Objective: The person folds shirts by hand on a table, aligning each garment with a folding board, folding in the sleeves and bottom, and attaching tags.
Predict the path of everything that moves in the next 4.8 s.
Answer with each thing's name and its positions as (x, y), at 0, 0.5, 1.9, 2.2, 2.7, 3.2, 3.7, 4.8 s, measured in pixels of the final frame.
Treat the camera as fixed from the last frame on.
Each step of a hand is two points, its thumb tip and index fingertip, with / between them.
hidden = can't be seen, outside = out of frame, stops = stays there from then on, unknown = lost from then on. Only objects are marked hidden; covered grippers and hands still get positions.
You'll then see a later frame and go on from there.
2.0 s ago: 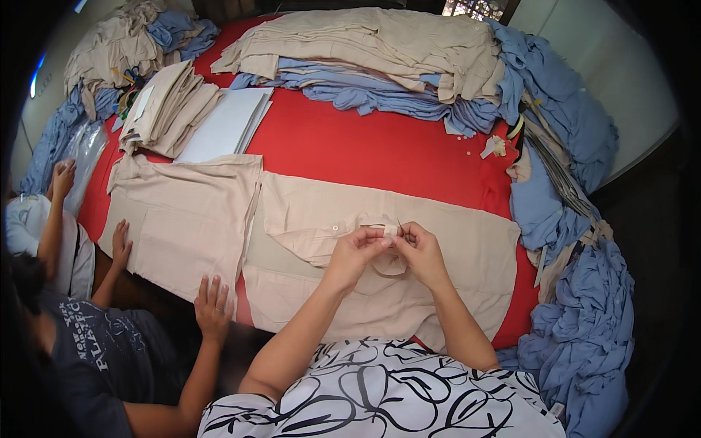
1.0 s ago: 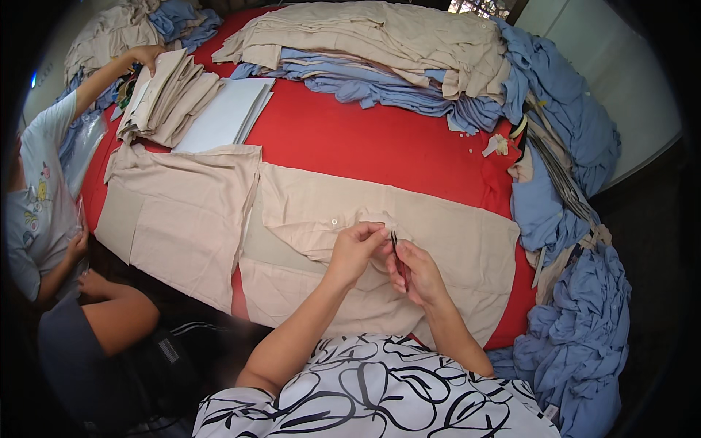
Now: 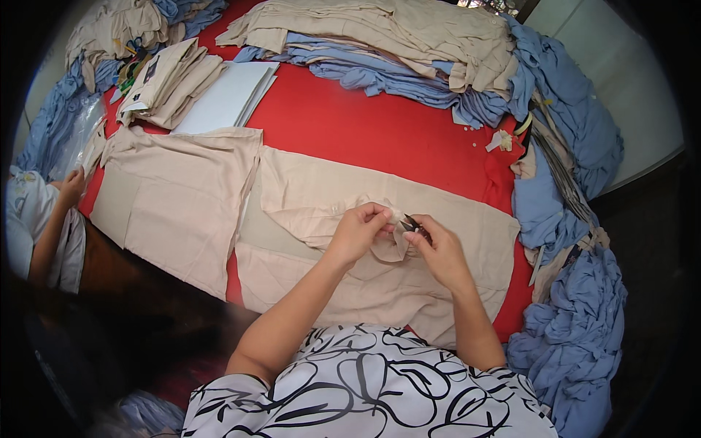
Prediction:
beige long-sleeved shirt: (379, 246) (374, 245) (373, 246) (364, 244) stops
red-handled thread snips: (414, 226) (413, 215) (413, 211) (376, 201) (352, 191) (346, 202) (347, 195) (345, 195)
left hand: (389, 212)/(393, 215) (395, 213)/(399, 218) (390, 222)/(395, 223) (339, 215)/(337, 206) (335, 212)/(331, 200) (334, 213)/(331, 194) (335, 210)/(331, 203) (333, 205)/(331, 204)
right hand: (407, 233)/(408, 227) (415, 223)/(426, 217) (404, 224)/(407, 217) (377, 204)/(373, 204) (347, 201)/(347, 200) (342, 208)/(342, 200) (344, 203)/(346, 204) (342, 200)/(343, 203)

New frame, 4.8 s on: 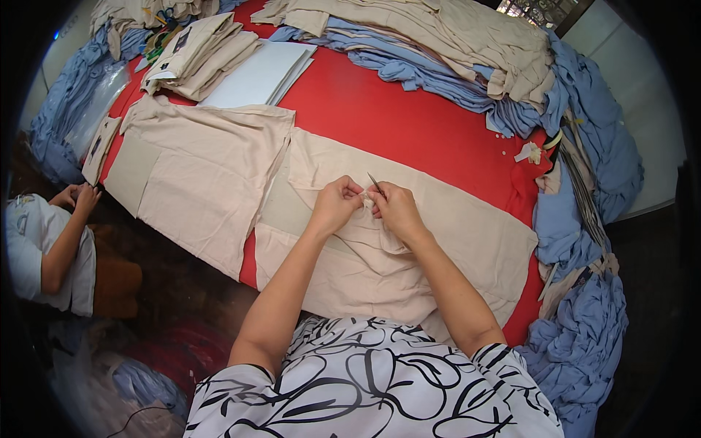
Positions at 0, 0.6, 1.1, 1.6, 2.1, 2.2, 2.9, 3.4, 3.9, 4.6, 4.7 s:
beige long-sleeved shirt: (388, 239) (387, 240) (387, 240) (387, 240) (387, 240) (388, 241) (389, 236) (386, 243) (383, 246) (373, 233) (380, 219)
red-handled thread snips: (378, 187) (376, 188) (376, 187) (378, 191) (378, 185) (379, 182) (506, 146) (510, 153) stops
left hand: (361, 196)/(358, 194) (367, 197)/(361, 194) (364, 198)/(360, 191) (363, 193)/(361, 191) (361, 200)/(359, 190) (362, 200)/(360, 191) (327, 200)/(332, 182) (309, 208)/(303, 183) (312, 207)/(303, 186) (292, 175)/(298, 177) (294, 180)/(298, 177)
right hand: (371, 192)/(371, 195) (372, 193)/(375, 193) (371, 193)/(374, 194) (371, 201)/(375, 197) (370, 198)/(376, 194) (374, 199)/(379, 191) (489, 152)/(498, 144) (447, 237)/(447, 229) (452, 237)/(440, 223) (347, 244)/(353, 238) (413, 164)/(419, 165)

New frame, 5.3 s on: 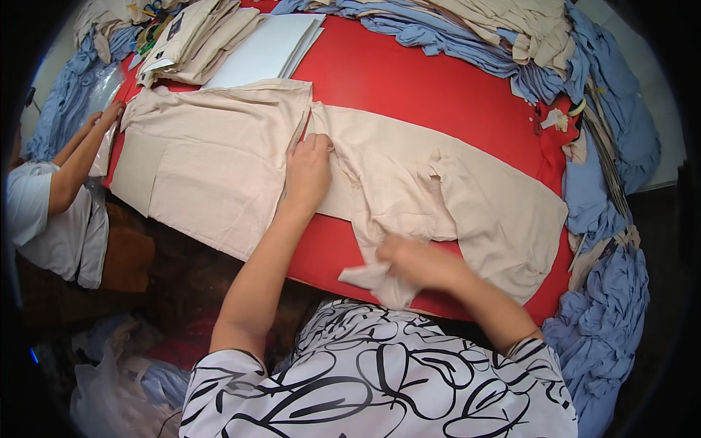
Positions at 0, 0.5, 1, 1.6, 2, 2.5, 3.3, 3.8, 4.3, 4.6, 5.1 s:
beige long-sleeved shirt: (422, 192) (410, 180) (411, 175) (419, 178) (429, 186) (455, 189) (427, 184) (419, 182) (436, 188) (437, 190) (445, 191)
left hand: (324, 151)/(327, 145) (317, 138)/(311, 138) (276, 206)/(276, 201) (348, 144)/(330, 122) (344, 137)/(329, 133) (343, 128)/(333, 128) (329, 148)/(326, 122) (338, 154)/(340, 119) (327, 130)/(325, 123) (325, 142)/(330, 136) (362, 148)/(371, 137)
right hand: (392, 272)/(383, 259) (381, 185)/(375, 157) (383, 185)/(381, 155) (384, 183)/(390, 152) (471, 294)/(480, 279) (571, 225)/(571, 216) (534, 163)/(538, 150) (441, 59)/(447, 57) (500, 215)/(492, 210) (507, 219)/(497, 214) (508, 219)/(516, 204)

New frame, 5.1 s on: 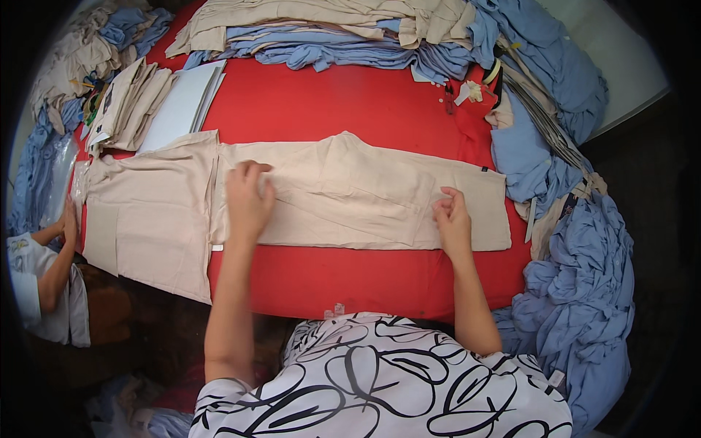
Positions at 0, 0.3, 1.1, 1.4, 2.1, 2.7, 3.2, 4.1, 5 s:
beige long-sleeved shirt: (359, 197) (358, 195) (373, 197) (380, 197) (353, 196) (334, 192) (333, 196) (345, 192) (343, 194)
red-handled thread snips: (449, 100) (449, 100) (449, 100) (449, 100) (449, 100) (449, 100) (449, 100) (447, 92) (375, 240)
left hand: (261, 179)/(265, 167) (408, 220)/(398, 210) (370, 199)/(365, 193) (365, 182)/(352, 170) (369, 212)/(348, 190) (294, 207)/(287, 196) (308, 198)/(308, 198) (317, 209)/(314, 207) (332, 217)/(339, 226)
right hand: (437, 208)/(443, 190) (415, 206)/(422, 194) (394, 208)/(382, 199) (397, 186)/(390, 179) (392, 202)/(387, 199) (319, 196)/(314, 194) (313, 191)/(316, 194) (431, 104)/(430, 97) (369, 247)/(365, 236)

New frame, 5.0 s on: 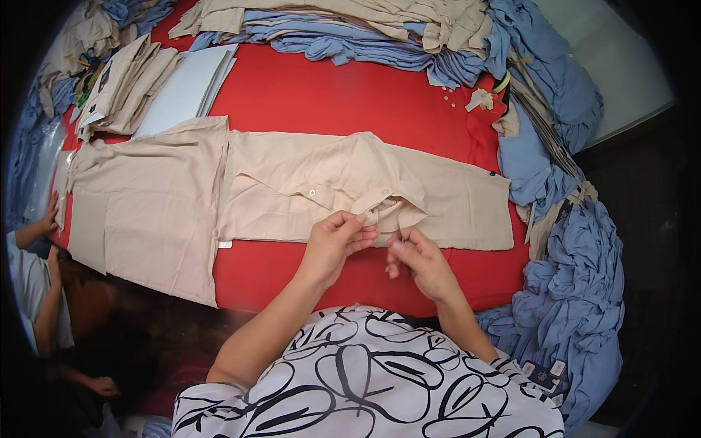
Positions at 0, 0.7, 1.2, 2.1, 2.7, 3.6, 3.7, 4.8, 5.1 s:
red-handled thread snips: (399, 239) (387, 256) (402, 240) (392, 268) (396, 269) (408, 230) (402, 229) (395, 251) (396, 252)
left hand: (359, 214)/(364, 223) (369, 233)/(369, 231) (374, 235)/(376, 234) (378, 239)/(374, 236) (380, 241)/(375, 233) (380, 231)/(382, 229) (372, 227)/(374, 225) (376, 222)/(380, 227) (376, 222)/(378, 225)
right hand: (396, 245)/(390, 234) (382, 263)/(377, 258) (386, 242)/(386, 233) (391, 260)/(380, 271) (392, 255)/(382, 266) (389, 235)/(391, 224) (388, 231)/(390, 218) (392, 236)/(387, 221) (392, 233)/(385, 223)

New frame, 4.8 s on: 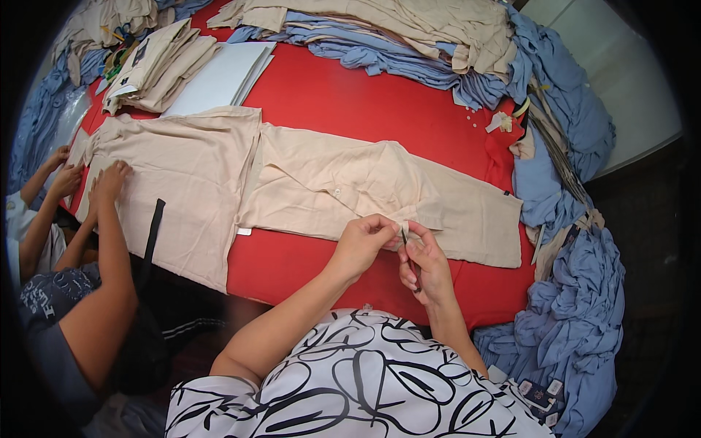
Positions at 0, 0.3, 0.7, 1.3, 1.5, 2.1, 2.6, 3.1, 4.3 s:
red-handled thread snips: (411, 256) (411, 257) (418, 254) (420, 232) (421, 231) (423, 224) (424, 220) (425, 219) (424, 230)
left hand: (397, 225)/(399, 231) (396, 225)/(398, 229) (400, 226)/(398, 225) (402, 219)/(400, 229) (405, 221)/(403, 230) (407, 225)/(406, 228) (404, 222)/(404, 227) (405, 220)/(403, 226) (409, 233)/(409, 234)
right hand: (410, 240)/(406, 226) (411, 238)/(404, 228) (420, 237)/(409, 226) (424, 241)/(424, 226) (425, 240)/(429, 229) (430, 232)/(437, 220) (428, 227)/(437, 216) (428, 226)/(439, 219) (433, 237)/(435, 225)

